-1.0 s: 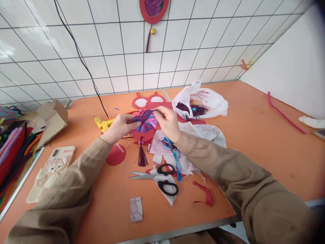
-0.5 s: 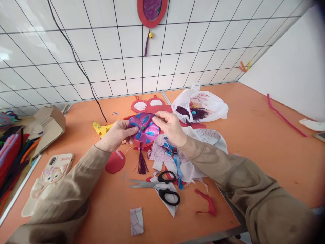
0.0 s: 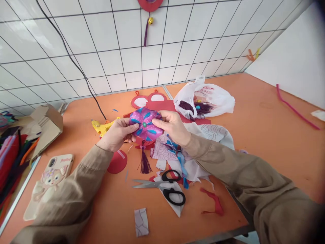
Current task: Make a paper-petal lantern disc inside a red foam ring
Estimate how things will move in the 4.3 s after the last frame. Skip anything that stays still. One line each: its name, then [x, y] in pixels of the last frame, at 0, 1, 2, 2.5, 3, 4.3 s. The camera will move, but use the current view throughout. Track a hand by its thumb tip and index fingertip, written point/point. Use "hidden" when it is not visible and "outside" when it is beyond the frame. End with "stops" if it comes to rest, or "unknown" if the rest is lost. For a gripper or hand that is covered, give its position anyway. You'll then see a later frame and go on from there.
left hand: [143, 126]/[140, 128] [142, 126]/[140, 129] [147, 127]/[143, 130] [148, 129]/[143, 133] [138, 124]/[140, 128] [138, 125]/[138, 124]
right hand: [150, 120]/[152, 123] [147, 129]/[148, 121] [148, 125]/[151, 125] [148, 125]/[154, 127] [148, 121]/[154, 125] [150, 122]/[153, 123]

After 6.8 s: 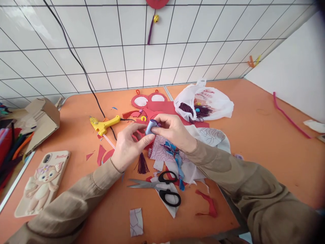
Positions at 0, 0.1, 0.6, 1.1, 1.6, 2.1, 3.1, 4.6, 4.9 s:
purple and blue flower-patterned fabric disc: [151, 126] [150, 128] [147, 126] [146, 127] [142, 126] [140, 125] [141, 126] [144, 125] [144, 124]
left hand: [153, 133]/[149, 131] [154, 136]/[150, 136] [151, 132]/[149, 140] [151, 132]/[150, 138] [147, 132]/[148, 137] [147, 130]/[144, 138] [149, 131]/[146, 141] [148, 128]/[144, 134] [147, 127]/[143, 133]
right hand: [150, 128]/[152, 129] [150, 130]/[151, 130] [146, 134]/[145, 120] [149, 131]/[149, 126] [147, 133]/[148, 131] [147, 132]/[154, 124] [149, 131]/[150, 135] [153, 123]/[153, 121] [145, 138]/[144, 117]

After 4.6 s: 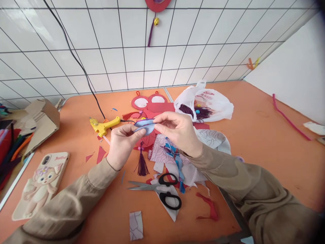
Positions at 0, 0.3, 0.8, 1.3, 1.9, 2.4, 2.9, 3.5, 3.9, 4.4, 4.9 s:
purple and blue flower-patterned fabric disc: [145, 126] [145, 125] [148, 127] [147, 128] [146, 128] [145, 129] [144, 130] stops
left hand: [149, 129]/[144, 135] [147, 128]/[144, 135] [150, 133]/[144, 138] [151, 131]/[144, 134] [151, 131]/[145, 135] [149, 127]/[147, 131] [148, 126]/[146, 132] [151, 137]/[150, 137] [153, 136]/[150, 136] [155, 135]/[148, 138] [150, 133]/[148, 132]
right hand: [153, 125]/[153, 123] [145, 139]/[145, 119] [148, 132]/[152, 130] [150, 129]/[154, 130] [150, 129]/[152, 130] [148, 131]/[148, 127] [150, 125]/[153, 128] [148, 131]/[150, 132] [153, 126]/[147, 129] [150, 134]/[155, 135] [149, 132]/[155, 135]

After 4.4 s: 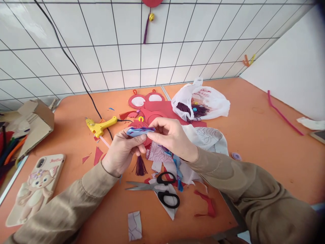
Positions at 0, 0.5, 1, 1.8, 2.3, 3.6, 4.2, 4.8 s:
purple and blue flower-patterned fabric disc: [140, 131] [140, 132] [139, 130] [131, 127] [119, 118] [140, 135] [140, 135] [137, 134]
black-handled scissors: [153, 186] [153, 186] [153, 186] [153, 187] [155, 187] [161, 124] [161, 123] [158, 120]
left hand: [151, 135]/[145, 138] [146, 133]/[145, 132] [147, 130]/[145, 130] [139, 128]/[136, 127] [128, 120]/[125, 116] [158, 140]/[149, 138] [159, 144]/[154, 137] [155, 139]/[150, 140]
right hand: [147, 134]/[152, 135] [146, 132]/[152, 135] [147, 129]/[151, 131] [165, 189]/[167, 187] [176, 188]/[162, 188] [149, 139]/[151, 125] [147, 140]/[150, 127] [148, 141]/[149, 123]

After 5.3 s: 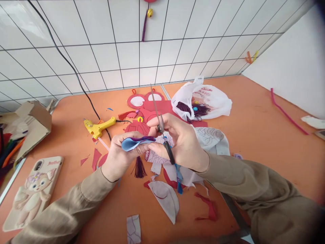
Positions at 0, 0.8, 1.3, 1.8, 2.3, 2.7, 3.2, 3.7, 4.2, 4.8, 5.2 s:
purple and blue flower-patterned fabric disc: [137, 142] [137, 142] [137, 143] [140, 141] [142, 133] [141, 135] [140, 137] [139, 139] [130, 131] stops
black-handled scissors: [162, 129] [168, 127] [162, 130] [165, 129] [164, 115] [162, 122] [162, 121] [159, 123] [158, 123] [154, 133] [155, 133]
left hand: [154, 147]/[149, 144] [154, 147]/[148, 145] [154, 146]/[147, 143] [160, 152]/[152, 146] [154, 143]/[152, 142] [154, 142]/[147, 140] [156, 142]/[151, 139] [157, 141]/[151, 143] [144, 133]/[141, 132] [139, 131]/[134, 130] [141, 133]/[137, 131]
right hand: [149, 146]/[151, 131] [152, 143]/[154, 128] [146, 148]/[151, 135] [154, 144]/[155, 133] [153, 135]/[153, 123] [152, 139]/[152, 126] [152, 141]/[151, 127] [151, 143]/[150, 129] [149, 148]/[146, 130] [152, 156]/[143, 130] [152, 155]/[146, 135]

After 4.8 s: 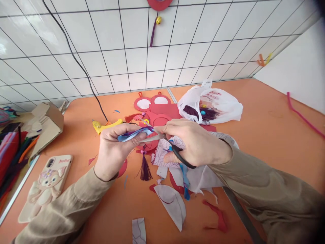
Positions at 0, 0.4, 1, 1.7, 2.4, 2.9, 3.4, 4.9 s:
purple and blue flower-patterned fabric disc: [136, 133] [137, 134] [137, 134] [136, 135] [134, 132] [134, 132] [135, 133] [140, 139]
black-handled scissors: [161, 136] [163, 136] [163, 135] [163, 138] [165, 136] [166, 137] [169, 138] [168, 140]
left hand: [147, 134]/[142, 132] [149, 135]/[145, 133] [148, 133]/[146, 134] [146, 133]/[148, 134] [144, 130]/[145, 133] [144, 129]/[144, 136] [147, 132]/[146, 138] [153, 139]/[154, 141]
right hand: [159, 159]/[150, 132] [159, 158]/[154, 137] [161, 154]/[158, 138] [162, 157]/[161, 141] [164, 152]/[176, 149] [162, 153]/[176, 149] [167, 152]/[186, 149] [167, 158]/[190, 146]

